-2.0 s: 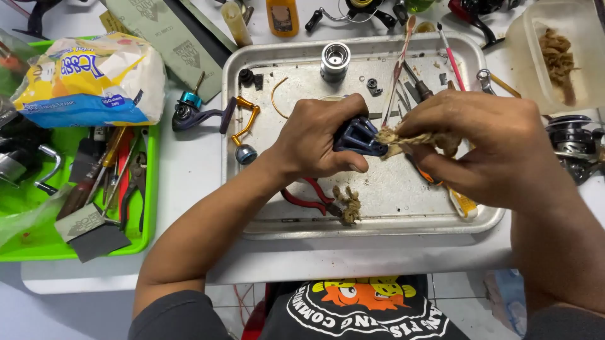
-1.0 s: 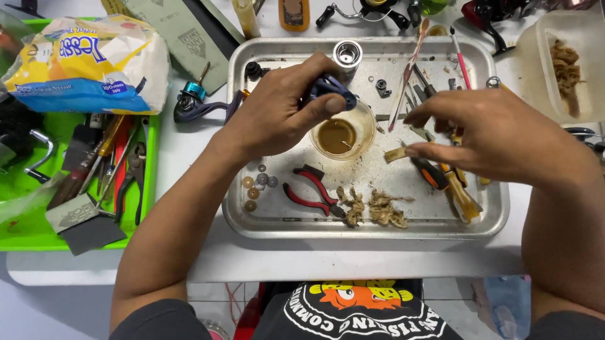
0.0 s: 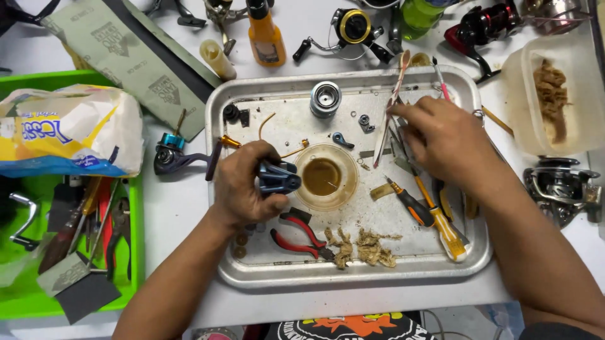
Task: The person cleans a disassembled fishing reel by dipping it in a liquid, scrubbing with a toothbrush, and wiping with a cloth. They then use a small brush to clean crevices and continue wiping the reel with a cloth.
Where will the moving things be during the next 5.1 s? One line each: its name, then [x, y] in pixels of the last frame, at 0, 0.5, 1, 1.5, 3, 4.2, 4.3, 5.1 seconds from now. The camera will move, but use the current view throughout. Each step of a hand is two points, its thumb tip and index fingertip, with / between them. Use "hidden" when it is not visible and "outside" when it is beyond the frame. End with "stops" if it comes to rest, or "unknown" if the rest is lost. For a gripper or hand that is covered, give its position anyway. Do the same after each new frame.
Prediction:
dark blue reel rotor: [277, 178] [304, 174] [305, 177] [301, 171] [302, 164] [301, 167] [303, 170] [300, 165]
white and pink toothbrush: [390, 109] [411, 121] [439, 132] [426, 189] [375, 217] [367, 233] [365, 226] [385, 240]
left hand: [284, 202]/[276, 161] [306, 211]/[304, 160] [301, 205]/[308, 163] [292, 194]/[303, 162] [288, 173]/[308, 156] [313, 164]/[286, 167] [315, 168]/[287, 169] [306, 164]/[279, 162]
right hand: [403, 132]/[389, 111] [409, 149]/[398, 140] [418, 135]/[430, 139] [434, 212]/[433, 191] [380, 237]/[378, 228] [365, 258]/[367, 241] [364, 252]/[366, 232] [381, 257]/[380, 244]

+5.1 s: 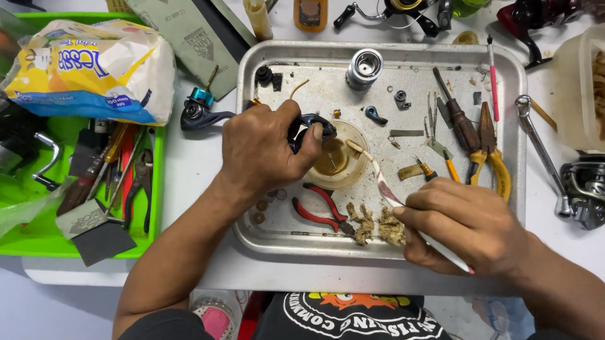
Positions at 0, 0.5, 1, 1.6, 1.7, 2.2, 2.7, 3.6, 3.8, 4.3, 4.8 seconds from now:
dark blue reel rotor: [310, 131] [309, 137] [311, 140] [307, 141] [309, 141] [304, 133] [307, 138] [309, 143] [307, 143] [310, 145] [305, 143]
white and pink toothbrush: [405, 210] [363, 194] [399, 206] [382, 214] [377, 203] [365, 204] [359, 194] [404, 203] [385, 205] [371, 202] [357, 193]
left hand: [317, 128]/[287, 129] [322, 135]/[284, 139] [323, 140]/[287, 142] [322, 136]/[289, 142] [325, 137]/[289, 143] [311, 125]/[279, 129] [320, 131]/[283, 139] [324, 138]/[288, 143] [322, 137]/[289, 143] [327, 142]/[292, 144] [320, 135]/[285, 138]
right hand: [400, 227]/[400, 212] [367, 206]/[358, 197] [399, 222]/[393, 204] [383, 235]/[377, 216] [377, 218]/[373, 207] [368, 221]/[363, 208] [363, 209]/[356, 200] [403, 215]/[395, 197] [387, 222]/[380, 204] [374, 214]/[368, 202] [361, 209]/[352, 197]

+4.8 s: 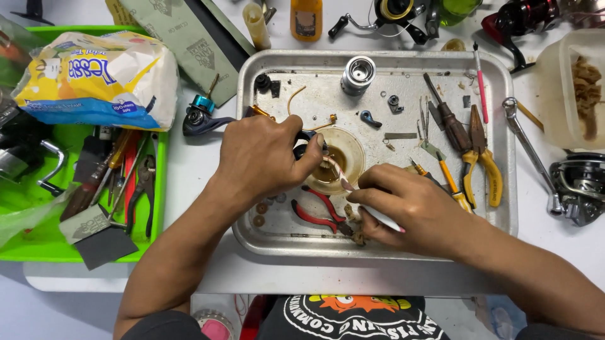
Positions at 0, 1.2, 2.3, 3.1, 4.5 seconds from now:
dark blue reel rotor: [304, 146] [302, 145] [308, 151] [307, 148] [311, 160]
white and pink toothbrush: [354, 193] [351, 191] [373, 205] [367, 214] [477, 138]
left hand: [318, 139]/[285, 142] [317, 137]/[283, 143] [325, 146]/[290, 148] [325, 143]/[288, 146] [326, 185]/[305, 140]
right hand: [359, 209]/[350, 197] [356, 211]/[354, 197] [372, 222]/[369, 208] [366, 235]/[362, 220] [477, 145]/[481, 131]

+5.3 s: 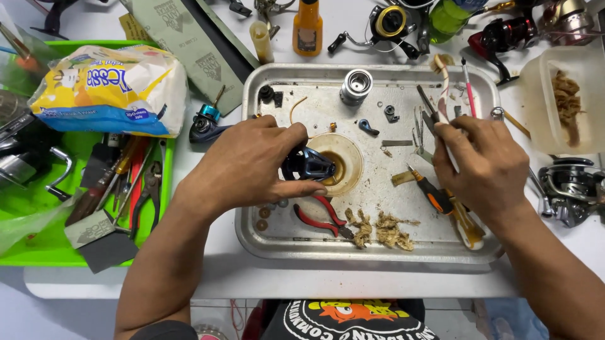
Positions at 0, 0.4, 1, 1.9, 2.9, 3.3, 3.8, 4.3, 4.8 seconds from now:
dark blue reel rotor: [307, 164] [306, 166] [307, 165] [322, 174] [345, 194] [348, 199] [355, 181] [351, 178] [343, 185]
white and pink toothbrush: [444, 118] [425, 102] stops
larger stained cloth wad: [394, 231] [394, 231] [394, 231] [396, 230] [383, 201] [382, 212] [386, 173] [389, 180] [374, 185]
smaller stained cloth wad: [360, 229] [360, 229] [360, 229] [386, 218] [381, 222] [381, 231] [389, 201] [393, 200] [380, 207]
left hand: [323, 191]/[290, 155] [322, 191]/[286, 155] [323, 187]/[286, 155] [334, 199]/[314, 160] [364, 218]/[338, 179] [360, 224]/[350, 190] [387, 188]/[331, 171] [365, 191]/[348, 163] [359, 195]/[336, 175]
right hand: [439, 134]/[440, 126] [407, 121]/[416, 112] [393, 157]/[408, 124] [398, 232]/[391, 220] [379, 218]/[382, 196] [383, 225]/[380, 214] [380, 166]/[385, 172] [383, 190]/[388, 171] [376, 204]/[376, 190]

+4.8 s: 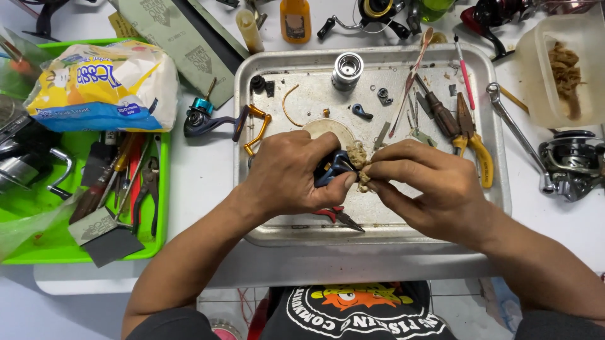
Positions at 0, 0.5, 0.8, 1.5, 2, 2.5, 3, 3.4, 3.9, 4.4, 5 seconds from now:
dark blue reel rotor: [335, 168] [331, 169] [334, 201] [336, 165] [346, 170] [342, 161] [346, 177] [343, 195] [351, 196] [335, 176] [339, 176]
larger stained cloth wad: [360, 162] [359, 170] [367, 194] [369, 157] [377, 162] [385, 166] [379, 182] [373, 197] [371, 182] [378, 185] [372, 177]
smaller stained cloth wad: [364, 182] [363, 186] [369, 211] [366, 181] [387, 186] [388, 188] hidden hidden hidden [376, 198] [374, 199]
left hand: [350, 177]/[328, 159] [348, 171]/[323, 174] [358, 178]/[323, 194] [366, 176]/[325, 152] [375, 173]/[326, 149] [367, 179]/[329, 138] [370, 194]/[342, 154] [365, 214]/[337, 178] [375, 214]/[348, 169] [347, 198]/[334, 153] [357, 192]/[336, 166]
right hand: [367, 184]/[366, 170] [367, 186]/[367, 173] [376, 211]/[371, 200] [370, 168]/[382, 166] [371, 165]/[378, 166] [383, 168]/[382, 162] [375, 184]/[373, 179] [373, 206]/[380, 202] [370, 189]/[378, 183] [388, 190]/[392, 183] [384, 194]/[375, 181]

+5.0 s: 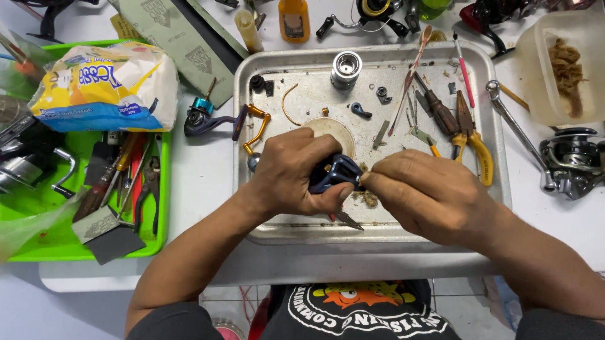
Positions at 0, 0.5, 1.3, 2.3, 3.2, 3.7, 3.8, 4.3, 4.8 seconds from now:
dark blue reel rotor: [336, 174] [340, 162] [339, 166] [336, 164] [355, 178] [360, 191] [356, 189] [356, 193] [356, 195]
larger stained cloth wad: [365, 174] [368, 170] hidden [384, 172] [393, 159] [370, 176] [382, 174] [373, 188] [380, 188]
left hand: [353, 189]/[334, 164] [358, 171]/[328, 150] [361, 171]/[325, 157] [341, 180]/[334, 148] [372, 204]/[352, 153] [381, 212]/[356, 169] [378, 212]/[354, 164] [382, 215]/[352, 170] [374, 219]/[358, 172]
right hand: [379, 191]/[371, 179] [371, 174]/[377, 165] [367, 174]/[370, 169] [391, 188]/[397, 171] [403, 162]/[407, 152] [377, 181]/[381, 177] [390, 179]/[392, 171] [379, 193]/[386, 191] [395, 196]/[381, 190]

